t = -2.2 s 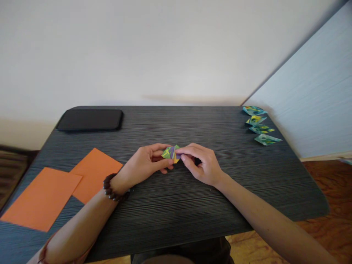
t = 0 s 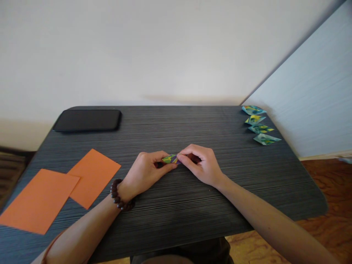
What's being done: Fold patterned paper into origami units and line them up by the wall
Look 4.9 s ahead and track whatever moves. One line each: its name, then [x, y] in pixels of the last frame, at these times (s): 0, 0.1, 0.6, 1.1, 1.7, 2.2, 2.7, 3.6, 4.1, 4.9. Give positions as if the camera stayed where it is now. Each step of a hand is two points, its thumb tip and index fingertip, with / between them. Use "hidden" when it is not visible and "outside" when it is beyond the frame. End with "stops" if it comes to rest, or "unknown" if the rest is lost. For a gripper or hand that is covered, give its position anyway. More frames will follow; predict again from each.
green, yellow and purple origami boat: [172, 158] [172, 158] [174, 158] [174, 151] [172, 145] [169, 150] [167, 151] [174, 155] [177, 157] [174, 157]
left hand: [177, 165]/[171, 168] [176, 164]/[173, 165] [173, 153]/[173, 152] [164, 146]/[167, 144] [155, 139]/[159, 140] [173, 158]/[168, 146] [173, 155]/[167, 148] [170, 151]/[171, 151] [171, 160]/[173, 159] [170, 157]/[172, 158]
right hand: [181, 158]/[178, 160] [181, 158]/[179, 160] [180, 157]/[178, 156] [186, 150]/[184, 149] [189, 146]/[187, 145] [186, 152]/[185, 150] [183, 156]/[185, 153] [181, 155]/[181, 153] [182, 157]/[182, 157] [177, 160]/[180, 160]

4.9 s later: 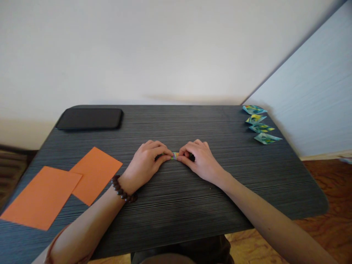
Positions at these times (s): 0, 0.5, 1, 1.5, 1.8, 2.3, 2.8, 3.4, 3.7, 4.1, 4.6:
left hand: [171, 156]/[173, 157] [173, 162]/[175, 156] [171, 159]/[175, 156] [172, 160]/[174, 159] [172, 162]/[176, 160] [172, 163]/[175, 162] [172, 164]/[176, 163] [172, 163]/[175, 164] [170, 161]/[173, 160] stops
right hand: [178, 158]/[181, 159] [181, 160]/[179, 157] [181, 160]/[179, 158] [182, 162]/[179, 162] [181, 163]/[179, 163] [181, 163]/[178, 162] [181, 165]/[178, 164] [181, 165]/[177, 164] [184, 161]/[182, 161] stops

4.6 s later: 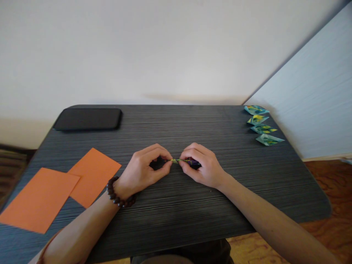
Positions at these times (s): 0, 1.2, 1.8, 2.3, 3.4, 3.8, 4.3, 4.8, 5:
green, yellow and purple origami boat: [175, 161] [176, 164] [176, 165] [176, 165] [176, 162] [174, 160] [174, 157] [174, 153] [175, 154]
left hand: [169, 163]/[172, 162] [171, 166]/[175, 164] [170, 166]/[175, 166] [170, 166]/[175, 166] [169, 163]/[172, 163] [169, 161]/[172, 162] [171, 162]/[173, 153] [166, 156]/[168, 153] [167, 158]/[169, 156]
right hand: [183, 163]/[181, 162] [183, 165]/[180, 166] [182, 166]/[180, 167] [182, 166]/[179, 166] [182, 164]/[178, 163] [182, 162]/[179, 161] [186, 154]/[181, 152] [184, 155]/[182, 155] [183, 156]/[182, 157]

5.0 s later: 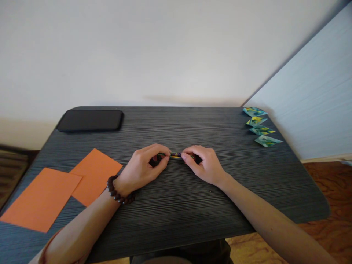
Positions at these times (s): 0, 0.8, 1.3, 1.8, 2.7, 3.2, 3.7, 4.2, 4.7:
right hand: [183, 156]/[183, 158] [184, 160]/[180, 157] [183, 160]/[179, 158] [185, 158]/[182, 157] [181, 160]/[177, 157] [180, 160]/[176, 158] [182, 158]/[179, 157] [181, 158]/[176, 157] [184, 162]/[180, 149]

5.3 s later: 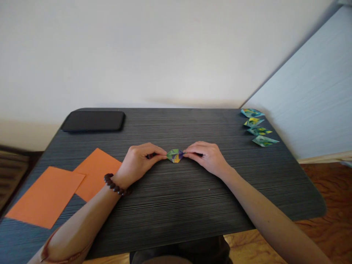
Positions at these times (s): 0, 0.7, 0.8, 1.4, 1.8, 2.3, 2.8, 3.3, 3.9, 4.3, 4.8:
green, yellow and purple origami boat: [175, 155] [175, 153] [175, 153] [174, 156] [175, 155] [176, 152] [183, 150] [247, 152] [262, 149] [263, 151] [266, 152]
left hand: [166, 156]/[168, 157] [164, 154]/[165, 152] [164, 154]/[165, 154] [165, 155]/[167, 157] [165, 155]/[166, 155] [166, 156]/[164, 155] [169, 157]/[167, 154] [183, 161]/[182, 157] [189, 169]/[190, 153] [189, 169]/[190, 153] [183, 166]/[180, 148]
right hand: [186, 156]/[183, 156] [188, 154]/[185, 153] [187, 155]/[184, 154] [184, 156]/[181, 156] [184, 156]/[181, 156] [187, 154]/[184, 151] [196, 147]/[192, 145] [268, 155]/[261, 149] [282, 153]/[277, 149] [277, 157]/[282, 152] [203, 161]/[202, 152]

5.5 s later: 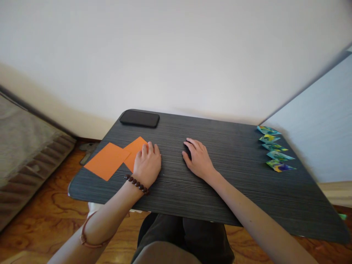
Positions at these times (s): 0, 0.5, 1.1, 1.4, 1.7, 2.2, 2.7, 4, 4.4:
small orange paper square: [136, 152] [148, 145] [188, 140] [192, 139] [192, 139] [194, 141] [195, 142] [196, 138] [193, 139]
left hand: [160, 154]/[158, 148] [164, 152]/[165, 149] [194, 148]/[198, 146] [195, 146]/[199, 144] [192, 145]/[197, 144] [193, 154]/[197, 144] [190, 147]/[196, 148] [184, 137]/[187, 133] [185, 137]/[183, 136]
right hand: [185, 153]/[183, 143] [186, 153]/[185, 144] [206, 147]/[206, 137] [208, 146]/[204, 138] [207, 150]/[201, 144] [208, 145]/[204, 145] stops

